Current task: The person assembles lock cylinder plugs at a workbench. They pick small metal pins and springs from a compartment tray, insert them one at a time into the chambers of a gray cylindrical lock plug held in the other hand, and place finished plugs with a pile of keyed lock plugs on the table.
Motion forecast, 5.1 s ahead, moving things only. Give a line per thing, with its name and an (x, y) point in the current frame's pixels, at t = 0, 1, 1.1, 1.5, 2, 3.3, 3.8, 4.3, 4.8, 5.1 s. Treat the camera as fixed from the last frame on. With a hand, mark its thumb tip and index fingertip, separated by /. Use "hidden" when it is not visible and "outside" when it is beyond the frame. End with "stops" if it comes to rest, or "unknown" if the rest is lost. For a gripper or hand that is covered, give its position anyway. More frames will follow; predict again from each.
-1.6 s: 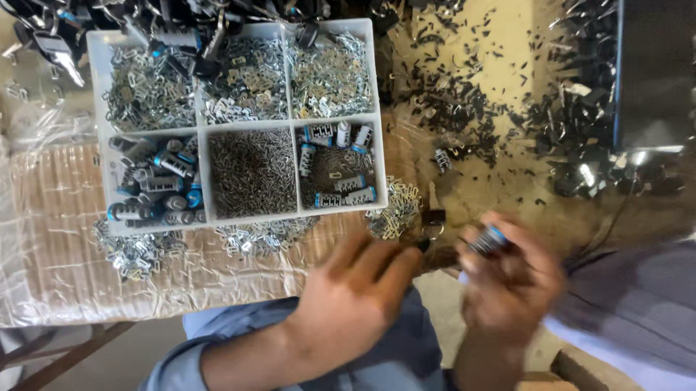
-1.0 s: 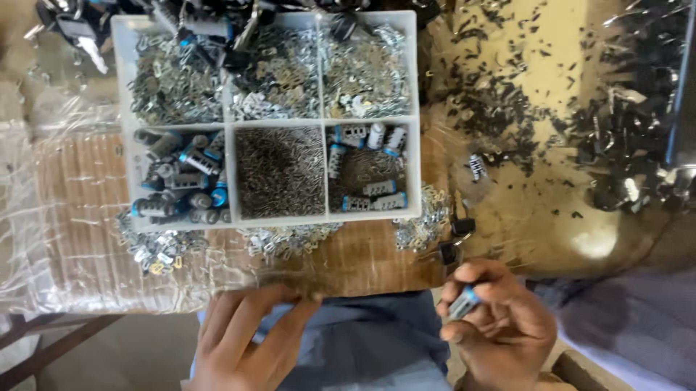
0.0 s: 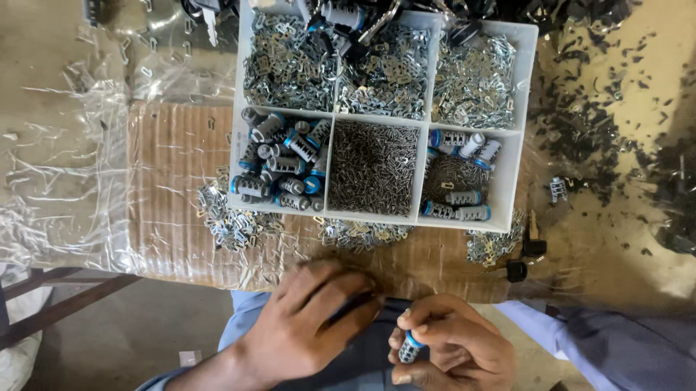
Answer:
gray lock plug with blue cap: (411, 346) (399, 340) (400, 342) (415, 335) (428, 327) (464, 345) (453, 346) (436, 341) (420, 329) (409, 331)
left hand: (355, 324)/(372, 297) (350, 306)/(346, 278) (335, 305)/(340, 278) (352, 302)/(359, 295) (426, 333)/(423, 324) (404, 306)/(426, 270) (418, 320)/(424, 270) (358, 297)/(374, 280) (412, 341)/(415, 329) (380, 377)/(376, 352)
right hand: (396, 364)/(414, 326) (388, 356)/(402, 320) (389, 356)/(405, 322) (405, 352)/(424, 314) (417, 351)/(437, 314) (450, 366)/(481, 332) (442, 359)/(465, 330) (421, 363)/(449, 323) (411, 352)/(426, 311) (384, 372)/(387, 340)

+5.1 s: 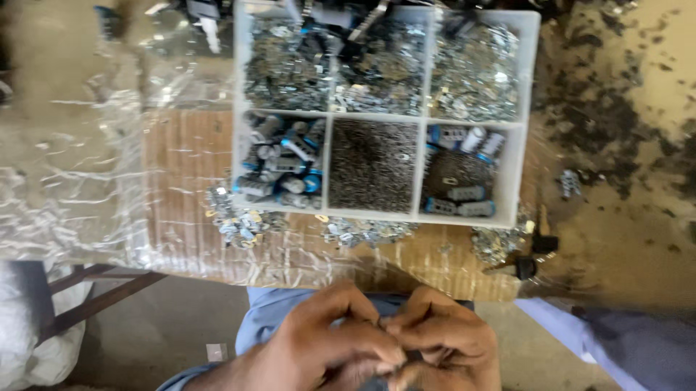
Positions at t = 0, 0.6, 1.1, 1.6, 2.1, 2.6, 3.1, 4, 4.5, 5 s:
gray lock plug with blue cap: (420, 328) (398, 333) (432, 332) (436, 329) (458, 350) (456, 332) (438, 332) (440, 337) (387, 352) (408, 334)
left hand: (388, 373)/(383, 348) (303, 295)/(280, 252) (339, 308)/(344, 298) (418, 355)/(431, 341) (407, 313)/(426, 288) (406, 323)/(434, 297) (372, 315)/(392, 292) (405, 340)/(403, 342) (374, 364)/(374, 322) (307, 288)/(292, 259)
right hand: (395, 368)/(397, 337) (387, 350)/(402, 314) (418, 349)/(441, 311) (429, 350)/(447, 318) (445, 363)/(467, 334) (442, 351)/(469, 315) (427, 350)/(453, 313) (430, 356)/(452, 317) (392, 374)/(395, 340) (399, 356)/(410, 318)

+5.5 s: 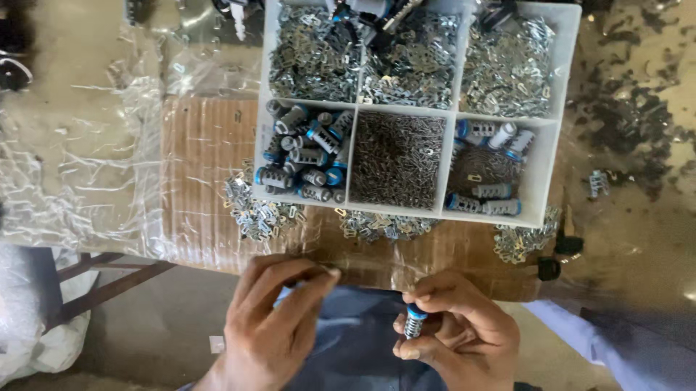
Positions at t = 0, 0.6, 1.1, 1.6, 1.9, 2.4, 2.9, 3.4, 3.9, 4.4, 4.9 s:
gray lock plug with blue cap: (414, 323) (508, 328) (603, 333) (398, 372) hidden hidden hidden hidden hidden hidden hidden
pair of black-headed keys on a ring: (558, 256) (558, 256) (530, 317) (338, 360) hidden hidden hidden hidden hidden hidden hidden
gray lock plug with blue cap: (493, 191) (493, 191) (493, 191) (493, 191) (493, 191) (488, 174) (483, 154) (478, 133) (464, 149) (457, 161) (455, 165)
left hand: (331, 295)/(335, 285) (434, 363)/(427, 312) (484, 326)/(487, 294) (400, 358)/(395, 344) (356, 189)/(366, 163) (408, 161)/(404, 151) (413, 159)/(411, 145) (416, 159)/(410, 147) (422, 165)/(413, 153) (437, 168)/(437, 144) (428, 177)/(431, 157)
right hand: (403, 340)/(421, 302) (428, 358)/(440, 340) (578, 332)/(606, 312) (407, 363)/(410, 344) (462, 249)/(464, 222) (499, 200)/(478, 172) (511, 207)/(482, 181) (500, 142)/(483, 120) (453, 178)/(473, 124) (457, 175)/(475, 136) (458, 177)/(472, 151)

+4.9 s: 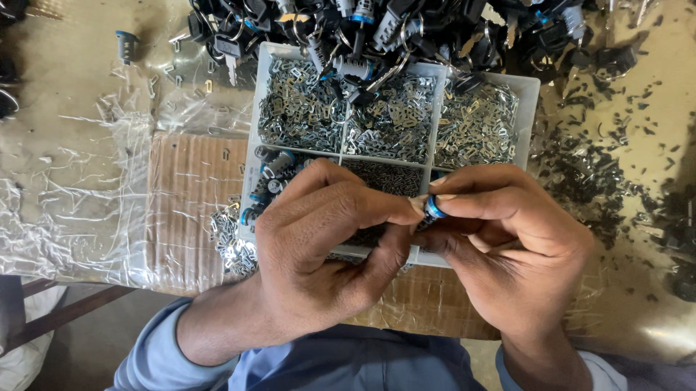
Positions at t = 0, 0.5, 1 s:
left hand: (404, 225)/(407, 210) (402, 207)/(394, 193) (411, 222)/(405, 207)
right hand: (433, 222)/(445, 200) (430, 209)/(443, 185) (435, 217)/(452, 181)

